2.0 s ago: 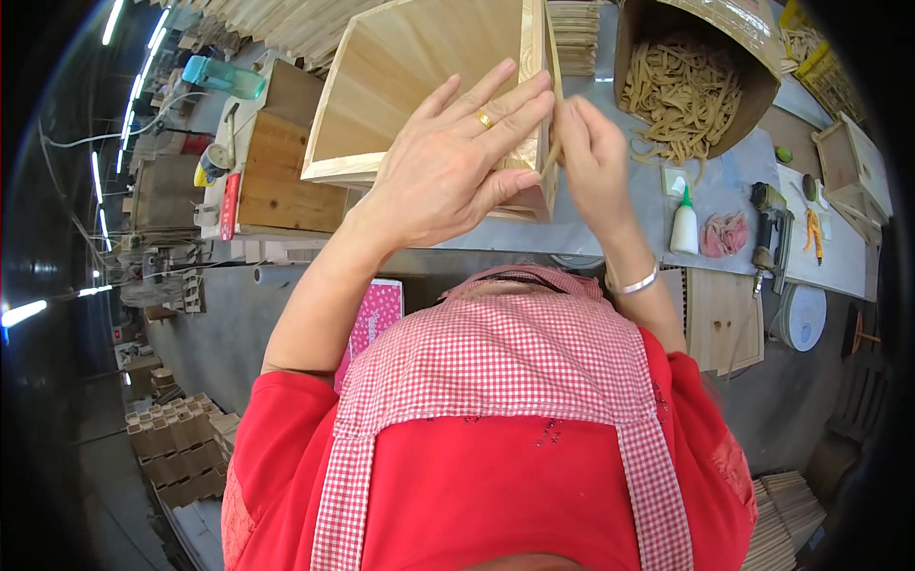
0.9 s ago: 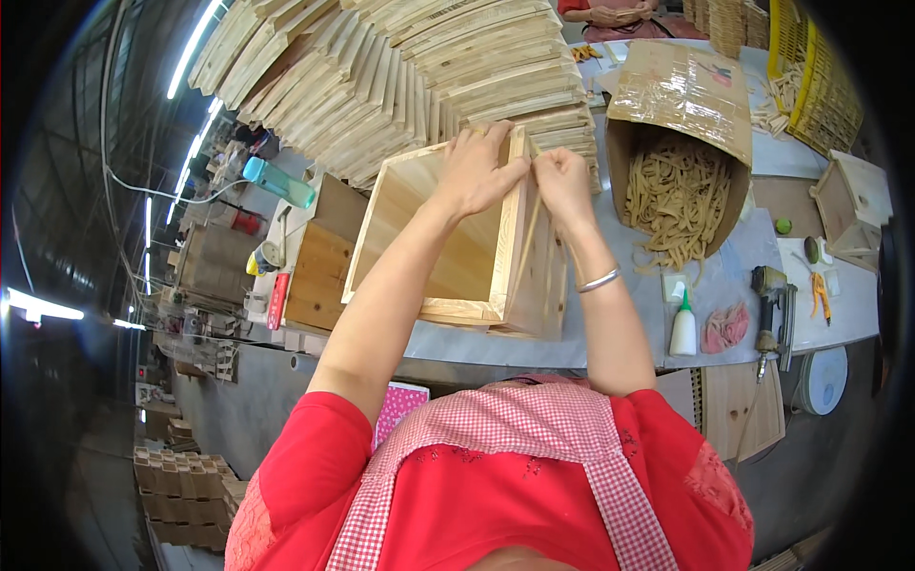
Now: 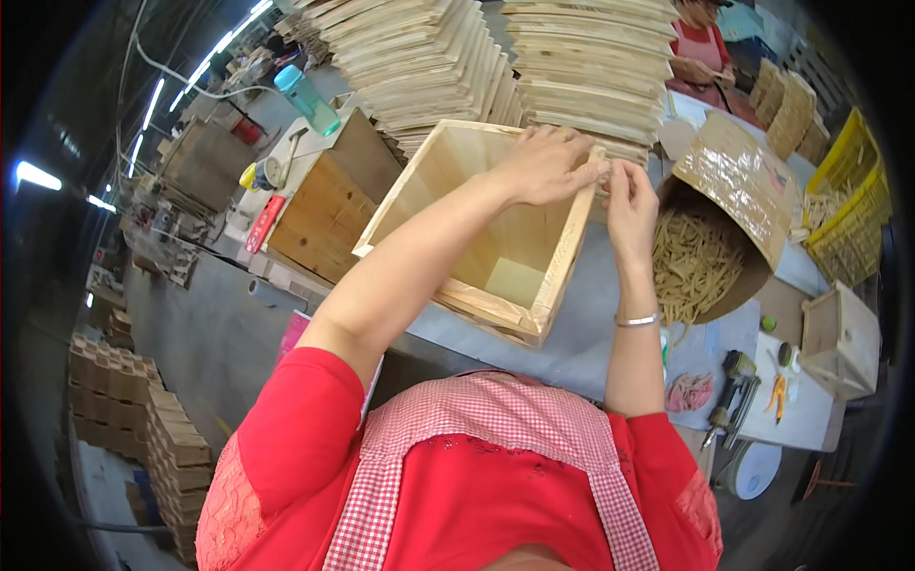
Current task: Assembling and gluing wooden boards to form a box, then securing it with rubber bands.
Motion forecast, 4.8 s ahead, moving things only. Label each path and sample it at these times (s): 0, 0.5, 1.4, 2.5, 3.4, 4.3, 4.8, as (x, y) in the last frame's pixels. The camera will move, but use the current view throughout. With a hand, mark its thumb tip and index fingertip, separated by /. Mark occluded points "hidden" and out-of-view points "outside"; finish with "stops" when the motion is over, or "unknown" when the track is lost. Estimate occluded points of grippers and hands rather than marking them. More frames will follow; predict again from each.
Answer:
tapered open wooden box: (483, 236) (500, 230) (509, 231) (521, 242) (517, 229) (533, 232) (536, 211)
tan rubber band: (596, 193) (544, 194) (465, 200) (412, 251) hidden hidden hidden
left hand: (597, 168)/(578, 135) (437, 159)/(449, 164) (450, 131)/(447, 137) (381, 217)/(408, 209) (428, 205)/(427, 178) (521, 236)/(521, 159) (564, 337)/(620, 261)
right hand: (616, 167)/(610, 167) (589, 208)/(604, 182) (445, 166)/(462, 130) (436, 159)/(462, 128) (419, 327)/(386, 275) (592, 300)/(607, 293) (570, 312)/(593, 281)

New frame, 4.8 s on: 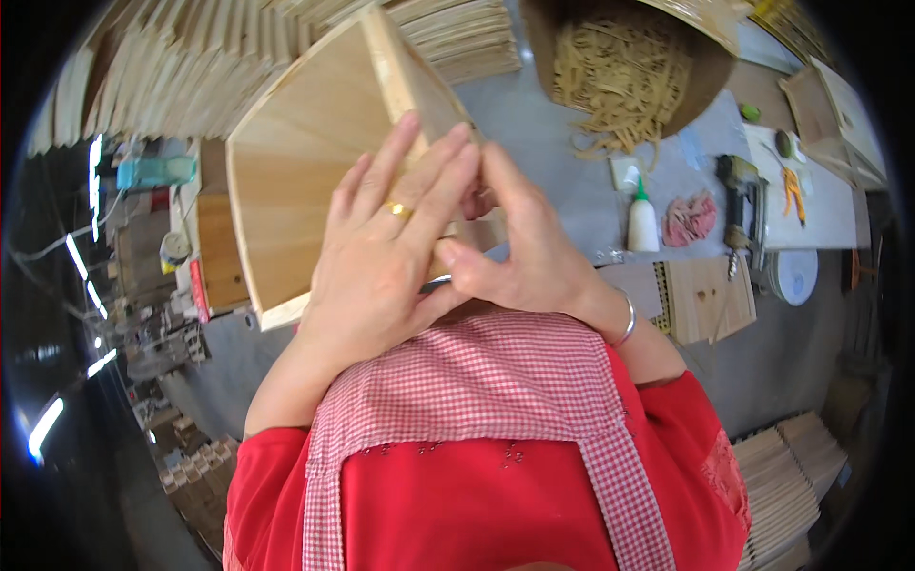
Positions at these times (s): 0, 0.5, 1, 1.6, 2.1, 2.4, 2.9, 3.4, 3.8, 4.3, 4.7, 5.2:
tapered open wooden box: (350, 150) (322, 200) (322, 200) (322, 200) (359, 185) (365, 185) (343, 208) (353, 191) (371, 186) (379, 181) (347, 223) (353, 228)
tan rubber band: hidden hidden (426, 248) hidden hidden hidden (392, 262) (384, 254) (404, 246) (435, 225) (403, 251) (381, 258)
left hand: (463, 276)/(474, 153) (398, 236)/(414, 154) (545, 127)/(535, 107) (256, 64)/(261, 57) (253, 117)/(271, 116) (238, 124)/(264, 117) (223, 207)/(259, 195) (244, 217)/(275, 205) (244, 226)/(275, 205) (235, 174)/(259, 159) (258, 236)/(276, 200) (247, 234)/(275, 214)
right hand: (440, 255)/(461, 191) (495, 245)/(488, 205) (486, 257)/(469, 243) (457, 74)/(429, 33) (391, 28)/(388, 15) (400, 25)/(398, 3) (377, 110)/(349, 60) (402, 101)/(391, 63) (501, 83)/(488, 75) (550, 215)/(544, 197) (497, 95)/(500, 97) (406, 129)/(403, 108)

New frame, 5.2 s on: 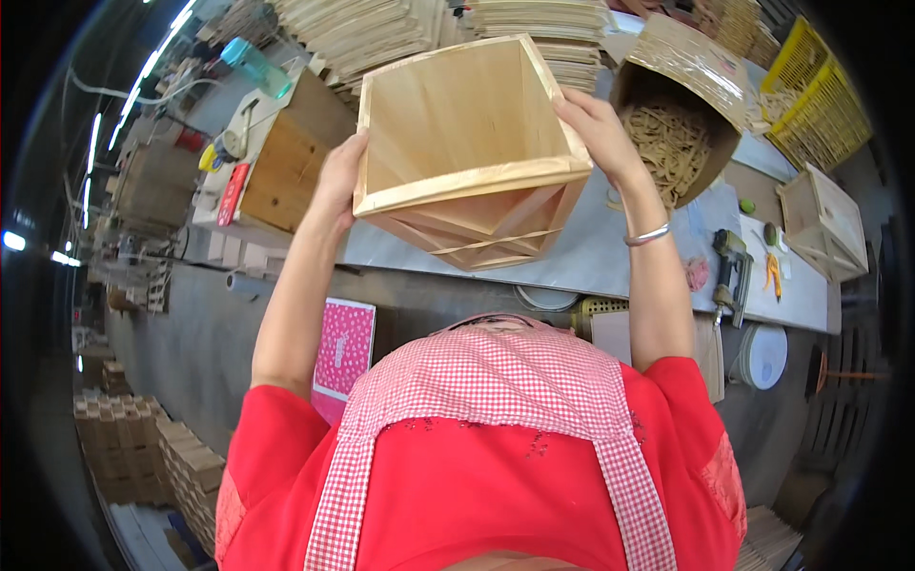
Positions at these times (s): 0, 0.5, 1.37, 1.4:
tapered open wooden box: (472, 154) (433, 186) (255, 348) (255, 345)
left hand: (364, 128)/(385, 132) (363, 221)/(371, 211) (254, 370)/(262, 365) (252, 363)/(260, 358)
right hand: (552, 99)/(540, 94) (536, 118)/(514, 105) (483, 248)/(486, 261) (488, 252)/(491, 266)

